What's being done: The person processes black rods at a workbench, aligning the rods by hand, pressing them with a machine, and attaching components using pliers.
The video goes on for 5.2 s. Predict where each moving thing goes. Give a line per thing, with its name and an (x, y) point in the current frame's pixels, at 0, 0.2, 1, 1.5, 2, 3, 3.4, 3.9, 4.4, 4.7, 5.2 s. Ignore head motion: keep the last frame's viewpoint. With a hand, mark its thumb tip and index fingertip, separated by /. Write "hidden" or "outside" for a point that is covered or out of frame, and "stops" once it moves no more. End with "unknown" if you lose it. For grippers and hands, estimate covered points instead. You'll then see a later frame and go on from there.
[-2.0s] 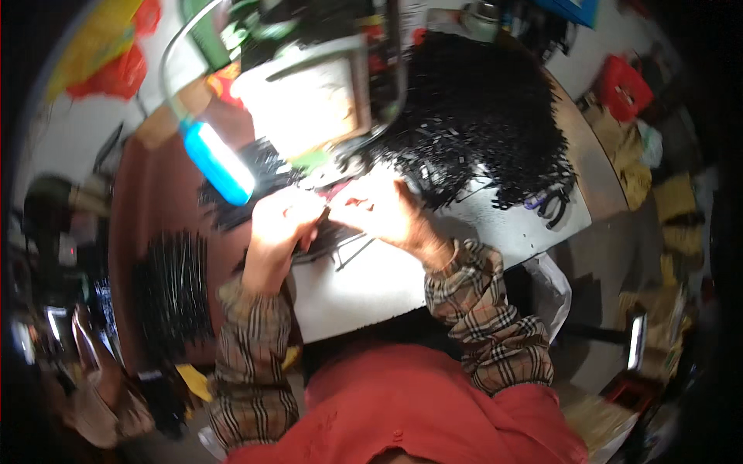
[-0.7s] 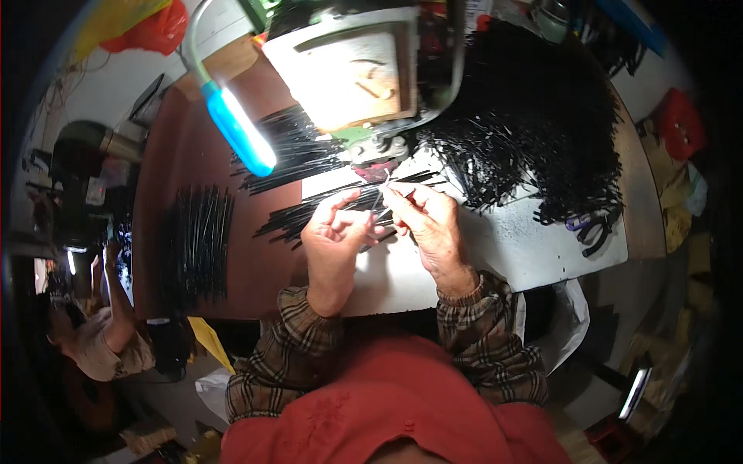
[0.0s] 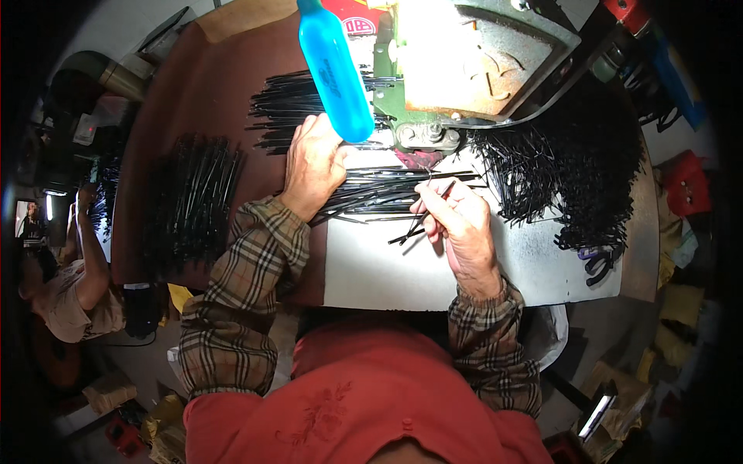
long black channel rod: hidden hidden (401, 166) (405, 161) (411, 145) (393, 155) (404, 157) (404, 157) (407, 134) (404, 136) (401, 132)
short black rod: (420, 220) (428, 220) (441, 195) (443, 184) (448, 169) (472, 158) (476, 155) (470, 154) (476, 139) stops
left hand: (345, 148)/(348, 137) (342, 134)/(351, 126) (397, 164)/(407, 160) (399, 165)/(407, 152) (397, 160)/(415, 137) (378, 164)/(386, 152) (398, 161)/(400, 165) (393, 158)/(396, 163) (398, 130)/(401, 128) (399, 131)/(395, 136) (403, 114)/(395, 126)
right hand: (425, 193)/(421, 192) (430, 189)/(422, 188) (437, 161)/(429, 161) (441, 156)/(432, 159) (442, 142)/(434, 145) (461, 150)/(452, 152) (461, 146)/(459, 149) (459, 144)/(457, 146) (467, 129)/(463, 126) (470, 127)/(465, 124) (466, 128)/(459, 126)

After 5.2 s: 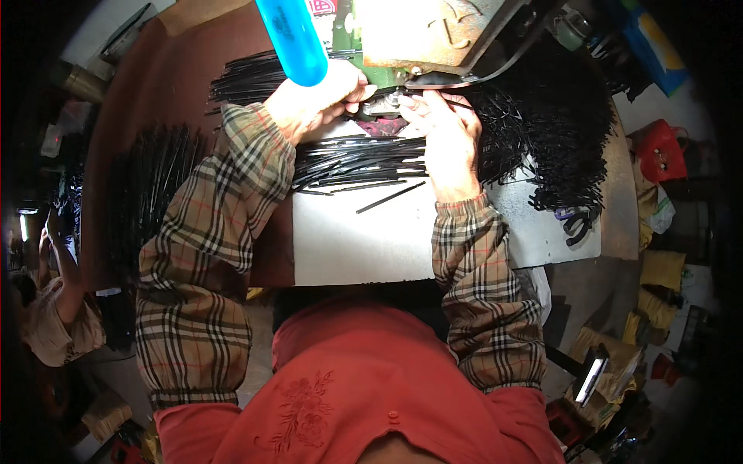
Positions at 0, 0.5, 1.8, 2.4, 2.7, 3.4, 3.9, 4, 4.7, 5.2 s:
long black channel rod: (367, 101) (322, 143) (361, 198) (356, 202) (352, 187) (361, 181) (375, 157) (376, 158) (357, 168) (367, 154)
short black rod: (446, 101) hidden hidden (390, 146) hidden hidden hidden hidden (379, 143) (386, 135)
long thin black wire rib: hidden hidden hidden (456, 168) (413, 212) (390, 201) (400, 190) (404, 191) (402, 191) (382, 180)
black-handled pliers: (578, 226) (578, 226) (593, 226) (586, 231) stops
left hand: (368, 82)/(360, 96) (323, 143)/(320, 137) (360, 168)/(374, 151) (383, 165)/(385, 142) (387, 146)/(386, 127) (389, 143)/(390, 129) (401, 126)/(404, 100) (401, 125)/(404, 100) (375, 174)/(378, 166) (381, 157)/(383, 169)
right hand: (433, 93)/(426, 93) (434, 178)/(427, 167) (557, 219)/(565, 209) (463, 182)/(465, 163) (405, 135)/(400, 137) (397, 126)/(392, 127) (407, 105)/(399, 109) (412, 103)/(402, 110) (413, 104)/(406, 118) (406, 110)/(398, 107)

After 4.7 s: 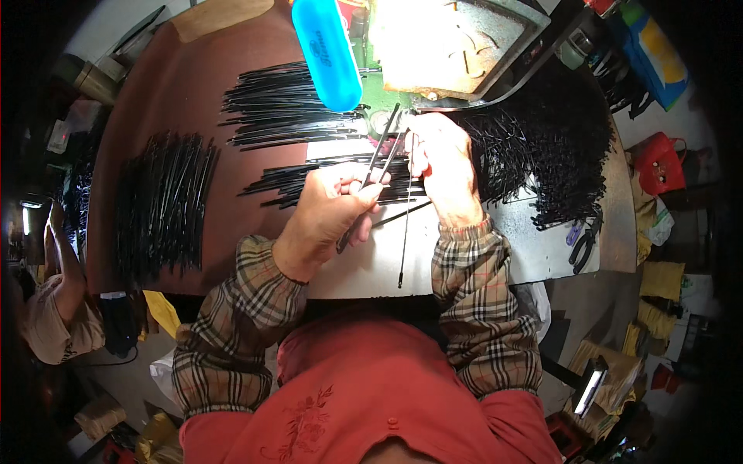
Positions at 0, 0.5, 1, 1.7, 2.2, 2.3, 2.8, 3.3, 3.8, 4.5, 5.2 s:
long black channel rod: (365, 186) (375, 172) (379, 172) (382, 173) (176, 188) hidden hidden hidden hidden hidden hidden
short black rod: (387, 162) (394, 154) (397, 150) hidden hidden hidden hidden hidden hidden hidden hidden
long thin black wire rib: (407, 209) (388, 198) (400, 199) (385, 222) hidden hidden hidden hidden hidden hidden hidden
short black rod: (402, 215) (402, 215) (402, 215) (402, 215) (402, 215) (389, 217) (399, 227) stops
left hand: (382, 192)/(385, 184) (388, 175)/(390, 187) (390, 175)/(398, 178) (395, 179)/(403, 172) (179, 220)/(175, 187) (185, 219)/(179, 189) (382, 246)/(409, 211) (377, 237)/(399, 217) (374, 234)/(392, 219) stops
right hand: (420, 124)/(413, 138) (413, 130)/(405, 127) (420, 124)/(407, 132) (414, 139)/(399, 141) (436, 197)/(439, 194) (413, 214)/(416, 206) (396, 239)/(403, 230) (507, 230)/(515, 211) (498, 223)/(509, 202) (512, 205)/(529, 201) (482, 208)/(498, 191)

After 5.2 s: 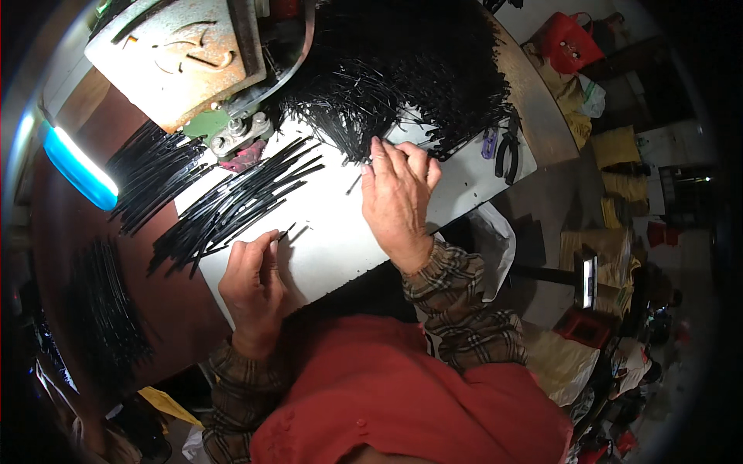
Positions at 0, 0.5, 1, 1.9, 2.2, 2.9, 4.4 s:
short black rod: (281, 235) (283, 236) (241, 204) (236, 182) (238, 182) (230, 139) (286, 171)
thin black wire link: (361, 175) (357, 185) (269, 197) (259, 167) (259, 168) (254, 127) hidden
left hand: (270, 247)/(273, 233) (278, 246)/(280, 231) (249, 209)/(255, 199) (238, 188)/(236, 177) (237, 189)/(236, 176) (222, 153)/(225, 130) (251, 168)/(260, 162)
right hand: (368, 167)/(378, 142) (373, 176)/(370, 169) (285, 195)/(284, 181) (271, 175)/(269, 170) (270, 177)/(271, 169) (261, 135)/(258, 132) (298, 165)/(294, 156)

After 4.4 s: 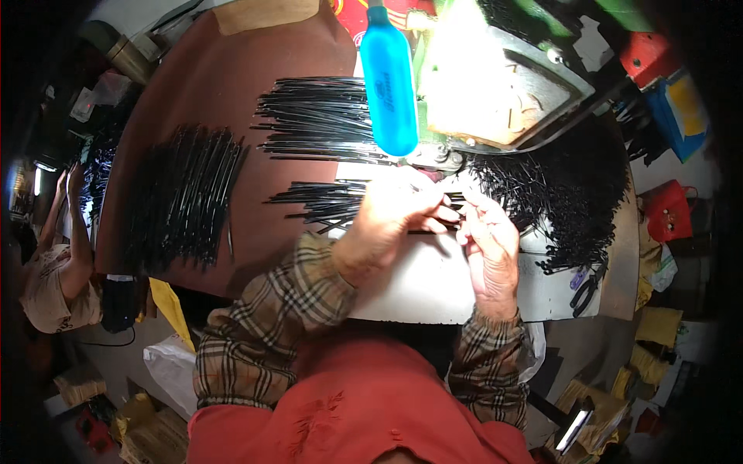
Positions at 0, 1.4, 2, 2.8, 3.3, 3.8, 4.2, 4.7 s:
short black rod: (455, 215) (451, 208) (450, 204) (454, 184) (455, 185) (459, 186) stops
long black channel rod: hidden (406, 177) (407, 177) (414, 164) (418, 160) (423, 161) (420, 160) (416, 160)
left hand: (436, 195)/(441, 194) (396, 182)/(404, 165) (400, 187)/(410, 179) (403, 170)/(416, 152) (389, 190)/(421, 154) (393, 182)/(425, 156) (388, 180)/(417, 155) (385, 179)/(415, 155)
right hand: (466, 217)/(463, 206) (446, 190)/(434, 179) (444, 186)/(432, 179) (447, 172)/(435, 165) (448, 173)/(436, 163) (459, 173)/(440, 173) stops

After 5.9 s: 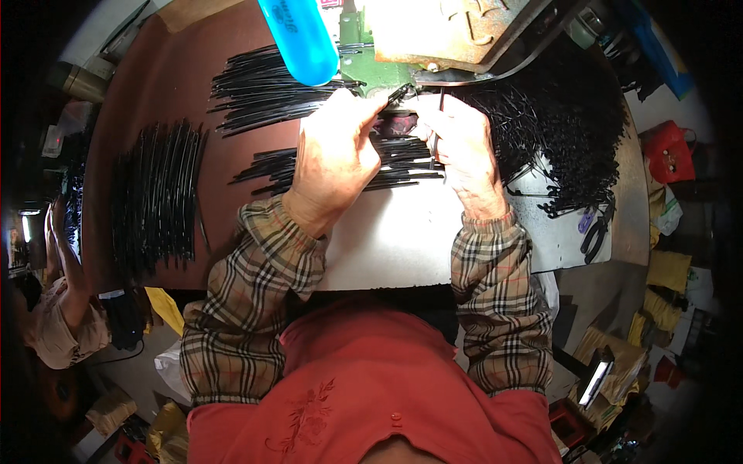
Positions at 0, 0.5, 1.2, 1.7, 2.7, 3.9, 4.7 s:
long black channel rod: (384, 106) (384, 105) (387, 106) (387, 105) (391, 104) (383, 129) (382, 131)
left hand: (353, 130)/(387, 97) (354, 129)/(389, 94) (359, 141)/(390, 96) (356, 136)/(388, 99) (358, 134)/(386, 102) (375, 131)/(377, 136) (379, 131)/(380, 138)
right hand: (436, 108)/(417, 119) (435, 107)/(416, 114) (423, 112)/(412, 113) (431, 109)/(415, 110) (436, 112)/(417, 124) (440, 114)/(437, 121) (438, 114)/(440, 119)

